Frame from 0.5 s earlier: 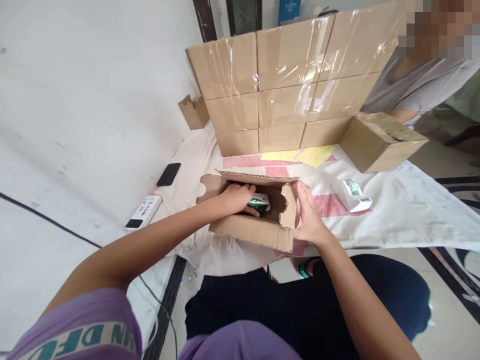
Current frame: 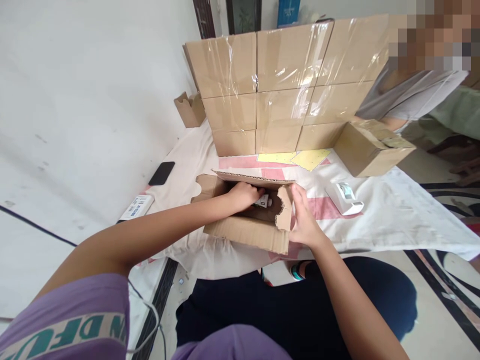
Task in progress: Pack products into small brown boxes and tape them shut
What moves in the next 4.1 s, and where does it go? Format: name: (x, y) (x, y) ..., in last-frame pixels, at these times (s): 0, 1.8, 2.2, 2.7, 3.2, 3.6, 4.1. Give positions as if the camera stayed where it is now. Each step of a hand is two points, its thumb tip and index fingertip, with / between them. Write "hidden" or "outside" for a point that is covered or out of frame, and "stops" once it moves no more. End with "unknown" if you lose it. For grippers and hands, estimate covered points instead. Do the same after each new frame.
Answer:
small brown cardboard box with old tape on its flaps: (247, 213) (267, 191) (265, 190) (266, 196) (265, 197) (268, 194) (274, 193)
left hand: (250, 203)/(257, 193) (235, 189)/(239, 185) (238, 184)/(232, 162) (237, 184)/(244, 186) (237, 183)/(243, 187) (241, 182)/(245, 187) (258, 193)/(261, 180)
right hand: (271, 232)/(290, 184) (293, 190)/(291, 182) (295, 189)/(308, 166) (295, 191)/(294, 180) (295, 190)/(292, 181) (299, 188)/(293, 179) (350, 187)/(344, 179)

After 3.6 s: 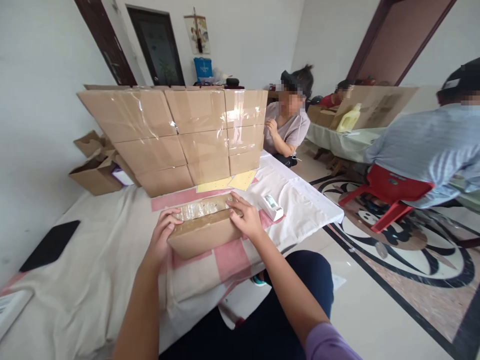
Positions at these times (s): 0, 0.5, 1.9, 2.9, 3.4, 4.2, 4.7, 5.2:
left hand: (173, 222)/(181, 226) (192, 228)/(194, 214) (240, 226)/(242, 217) (279, 218)/(270, 191) stops
right hand: (231, 212)/(225, 205) (265, 200)/(261, 195) (285, 199)/(282, 203) (274, 204)/(278, 210) (279, 205)/(285, 210) (280, 213)/(285, 220) (285, 210)/(284, 219) (277, 213)/(277, 218)

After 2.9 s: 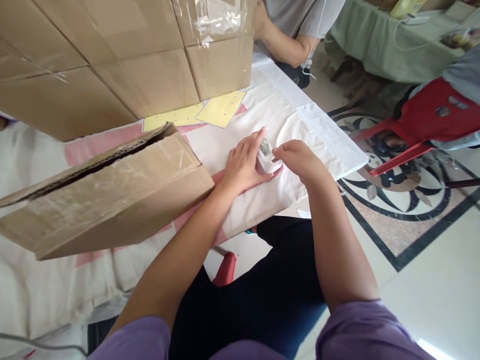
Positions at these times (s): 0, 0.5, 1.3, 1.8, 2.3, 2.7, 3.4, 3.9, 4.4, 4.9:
strip of clear tape: hidden hidden (278, 164) (281, 166) (277, 163) (278, 163) (277, 167) (297, 188) (178, 306) (156, 329)
left hand: (276, 172)/(266, 128) (274, 174)/(267, 129) (273, 174)/(268, 131) (274, 174)/(268, 131) (273, 174)/(269, 131) (273, 175)/(267, 131) (271, 176)/(267, 136) (277, 194)/(277, 157) (176, 312)/(185, 281) (134, 350)/(158, 329)
right hand: (271, 152)/(278, 161) (280, 154)/(289, 162) (280, 167)/(286, 178) (287, 160)/(284, 175) (274, 166)/(274, 174) (274, 169)/(274, 175) (274, 173)/(275, 177) (295, 186)/(297, 203) (176, 331)/(181, 314) (150, 334)/(150, 316)

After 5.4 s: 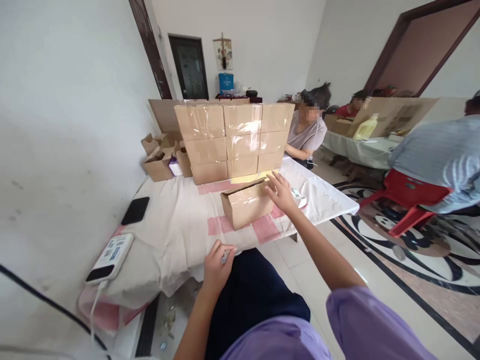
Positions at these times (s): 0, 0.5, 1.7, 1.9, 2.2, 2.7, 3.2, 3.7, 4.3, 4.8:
small brown cardboard box with old tape on its flaps: (247, 204) (241, 204) (242, 203) (244, 201) (241, 202) (239, 200) (240, 199) (241, 201) (243, 199) (299, 218)
strip of clear tape: (235, 253) (222, 203) (235, 180) (236, 188) (237, 193) (234, 188) (238, 193) (238, 194) (237, 191) hidden
left hand: (232, 249)/(234, 252) (223, 204)/(222, 209) (236, 177)/(234, 182) (237, 187)/(234, 188) (237, 188)/(235, 191) (234, 185)/(232, 188) (238, 191)/(237, 194) (237, 194)/(236, 194) (236, 191)/(236, 185) (218, 194)/(215, 195)
right hand: (267, 188)/(267, 179) (258, 186)/(259, 187) (258, 197)/(261, 187) (259, 197)/(266, 183) (255, 191)/(250, 185) (257, 190)/(252, 192) (259, 190)/(254, 191) (258, 190)/(254, 193) (259, 196)/(260, 177) (313, 224)/(321, 204)

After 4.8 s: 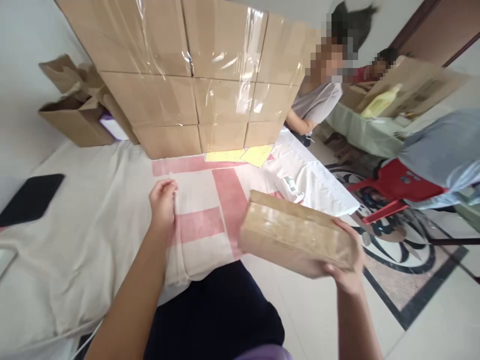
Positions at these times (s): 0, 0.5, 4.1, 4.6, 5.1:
small brown cardboard box with old tape on its flaps: (296, 235) (338, 192) hidden hidden (175, 123)
left hand: (176, 181)/(173, 181) (187, 187)/(186, 198) (129, 146)/(146, 150) unknown
right hand: (320, 259)/(334, 221) (340, 200)/(377, 200) unknown

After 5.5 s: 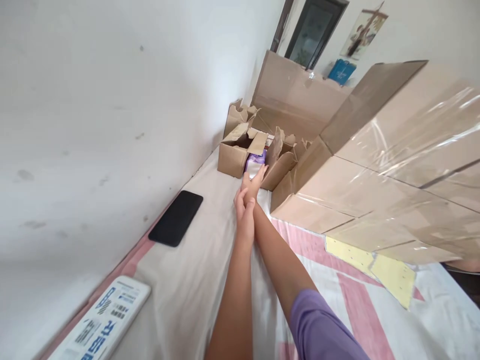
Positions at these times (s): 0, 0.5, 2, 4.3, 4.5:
small brown cardboard box with long flaps: (236, 154) (236, 154) (228, 152) (353, 330) (340, 334)
purple and white tissue pack: (255, 165) (256, 165) hidden hidden outside
left hand: (252, 198)/(249, 189) (245, 169)/(226, 157) (208, 151)/(210, 148) (345, 286)/(338, 296) (343, 286)/(338, 299)

